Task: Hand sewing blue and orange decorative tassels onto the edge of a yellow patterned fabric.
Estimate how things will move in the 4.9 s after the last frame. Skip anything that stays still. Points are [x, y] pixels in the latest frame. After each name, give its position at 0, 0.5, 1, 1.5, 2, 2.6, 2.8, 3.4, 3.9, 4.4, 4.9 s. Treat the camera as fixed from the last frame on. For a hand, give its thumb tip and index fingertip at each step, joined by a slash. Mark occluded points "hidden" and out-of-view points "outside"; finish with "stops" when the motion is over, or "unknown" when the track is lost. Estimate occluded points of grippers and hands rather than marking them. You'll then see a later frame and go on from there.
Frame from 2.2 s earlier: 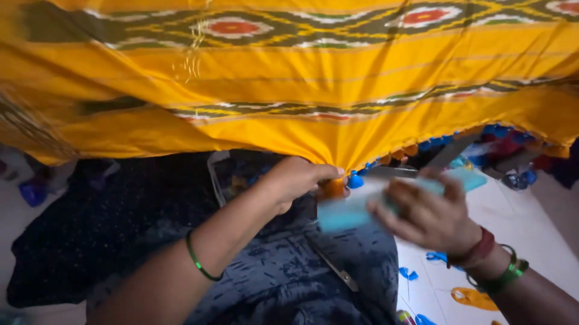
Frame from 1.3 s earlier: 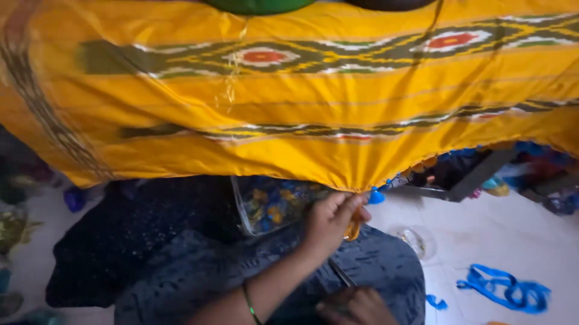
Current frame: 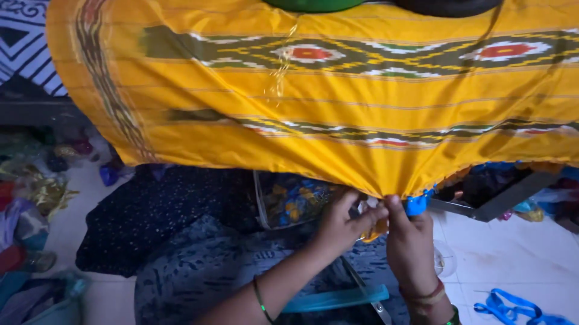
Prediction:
yellow patterned fabric: [326, 97] [321, 92] [330, 90] [337, 88] [345, 90] [336, 89] [337, 85] [324, 95] [332, 105] stops
thin gold thread piece: hidden hidden hidden [294, 114] [301, 127] [373, 147] [394, 153] [380, 186] [368, 213] [388, 223] [386, 228]
left hand: [383, 210]/[379, 201] [388, 200]/[395, 202] [375, 176]/[371, 154] [391, 184]/[389, 164] [400, 189]/[404, 176] [389, 187]/[402, 183] [405, 195]/[406, 200] [385, 204]/[391, 213] [384, 213]/[394, 218] [388, 206]/[394, 214] [385, 203]/[391, 209]
right hand: [392, 198]/[383, 188] [399, 219]/[393, 220] [324, 134]/[323, 117] [314, 105]/[305, 103] [311, 120]/[300, 123] [342, 170]/[343, 168] [414, 212]/[410, 203] [434, 256]/[423, 252] [384, 248]/[380, 223] [390, 251]/[398, 225] [393, 255]/[386, 238]

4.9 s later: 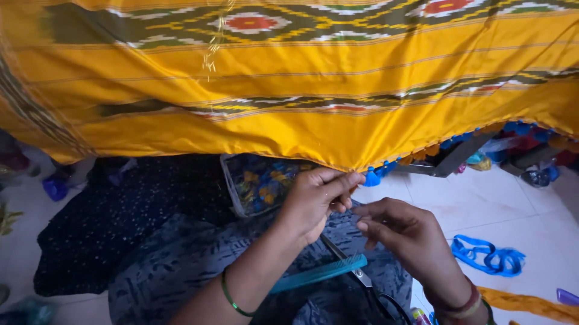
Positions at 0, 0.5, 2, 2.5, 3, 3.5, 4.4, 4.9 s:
orange thread skein with needle: hidden [342, 198] [346, 191] [339, 186] [343, 188] hidden hidden [353, 177]
yellow patterned fabric: [289, 77] [299, 68] [318, 67] [314, 65] [319, 68] [317, 61] [320, 68] [309, 65]
thin gold thread piece: [356, 200] [364, 168] hidden [347, 160] [356, 173] [357, 171] [360, 167] [352, 168]
left hand: [353, 176]/[360, 181] [360, 184]/[359, 191] [343, 180]/[342, 176] [341, 174]/[339, 168] [342, 176]/[342, 172] [343, 172]/[339, 167] [344, 167]/[343, 173] [346, 176]/[343, 171]
right hand: [366, 226]/[358, 211] [385, 159]/[378, 152] [356, 173]/[339, 165] [352, 159]/[347, 151] [386, 190]/[369, 182] [347, 167]/[333, 155] [360, 168]/[358, 175] [357, 171]/[358, 173]

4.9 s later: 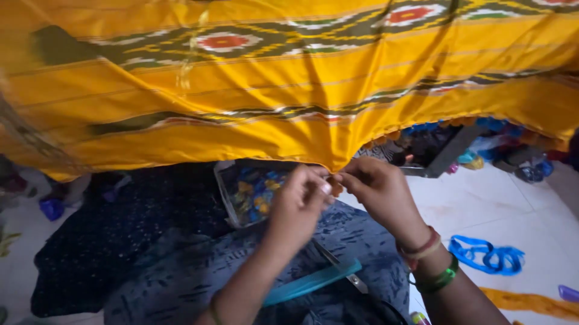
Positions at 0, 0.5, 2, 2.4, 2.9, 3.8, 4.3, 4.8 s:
orange thread skein with needle: [335, 187] hidden [334, 192] [333, 196] [332, 200] hidden hidden hidden
yellow patterned fabric: [285, 83] [268, 88] [282, 91] [285, 89] [261, 92] [261, 88] [253, 90] [281, 90]
thin gold thread piece: [333, 178] [342, 196] [347, 188] [342, 190] [338, 189] [346, 188] [338, 186] [342, 197]
left hand: [328, 186]/[325, 182] [336, 197]/[336, 192] [346, 212]/[343, 207] [323, 194]/[336, 176] [327, 185]/[324, 189] [343, 193]/[340, 188] [334, 192]/[327, 188] [338, 204]/[334, 197]
right hand: [338, 180]/[339, 182] [352, 198]/[346, 191] [358, 181]/[361, 177] [350, 199]/[347, 195] [363, 200]/[347, 194] [354, 189]/[355, 169] [350, 193]/[339, 182] [354, 199]/[352, 195]

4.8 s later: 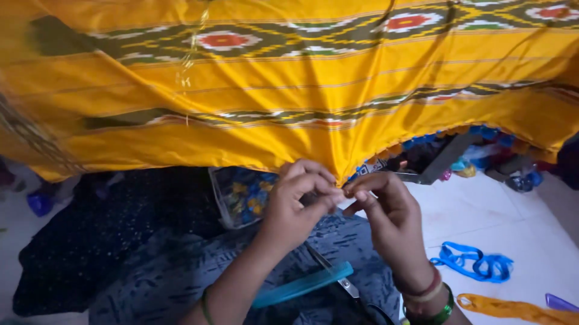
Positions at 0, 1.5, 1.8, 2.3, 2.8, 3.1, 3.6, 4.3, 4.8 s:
black-handled scissors: [347, 287] [391, 297] [391, 241] [402, 228] [401, 190] [377, 175] [372, 176] [315, 295] [315, 295]
orange thread skein with needle: hidden [322, 178] [319, 168] [316, 170] [323, 179] [318, 187] [320, 187] [289, 274] [280, 229]
yellow patterned fabric: [289, 86] [254, 72] stops
thin gold thread piece: [345, 195] [320, 160] [321, 164] hidden hidden hidden hidden hidden hidden
left hand: [340, 202]/[337, 195] [313, 169]/[311, 162] [313, 171]/[312, 171] [312, 153]/[309, 148] [322, 162]/[330, 163] [322, 165]/[324, 176] [321, 171]/[320, 181] outside [212, 257]/[224, 260]
right hand: [356, 197]/[354, 193] [402, 320]/[402, 313] [407, 283]/[417, 280] [412, 265]/[429, 261] [414, 230]/[436, 212] [400, 216]/[417, 189] [401, 213]/[407, 192] [361, 266]/[351, 260] [340, 198]/[331, 191]

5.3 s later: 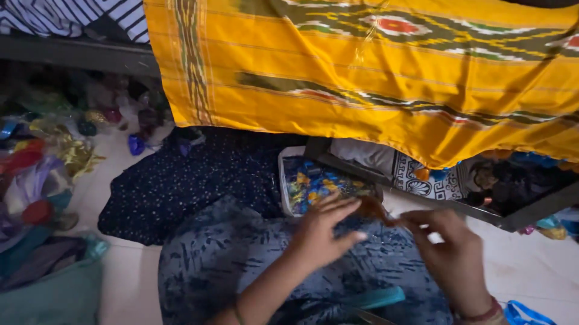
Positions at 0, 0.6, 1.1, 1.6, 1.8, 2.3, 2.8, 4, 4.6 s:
orange thread skein with needle: [375, 210] [428, 232] [420, 272] [497, 269] outside [434, 248] [413, 214] [439, 203] [420, 199]
yellow patterned fabric: [375, 74] [375, 74] [375, 74] [375, 74] [375, 74] [416, 88] [401, 91] [419, 72] [405, 73]
left hand: [362, 234]/[355, 209] [317, 236]/[323, 226] [416, 310]/[416, 244] [328, 255]/[325, 254] [362, 206]/[362, 194] [413, 190]/[416, 176] [406, 203]/[411, 194] [421, 191]/[427, 198] [414, 181]/[423, 189]
right hand: [412, 225]/[418, 205] [525, 209]/[522, 205] [450, 231]/[457, 223] outside/[551, 234] outside [426, 236]/[430, 229] [414, 213]/[409, 211] [455, 199]/[462, 187] [455, 181]/[461, 184]

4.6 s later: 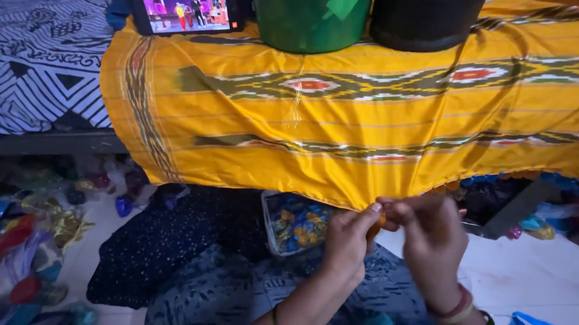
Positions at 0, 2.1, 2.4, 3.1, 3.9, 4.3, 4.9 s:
orange thread skein with needle: [380, 222] hidden hidden [350, 272] [359, 273] [362, 266] [362, 269]
yellow patterned fabric: [339, 117] [350, 133] [347, 130] [341, 114] [341, 119] stops
left hand: [374, 206]/[384, 212] [374, 220]/[380, 213] [369, 215]/[375, 208] [358, 219]/[358, 218] [374, 215]/[371, 215] [375, 200]/[379, 203] [376, 218]/[385, 213]

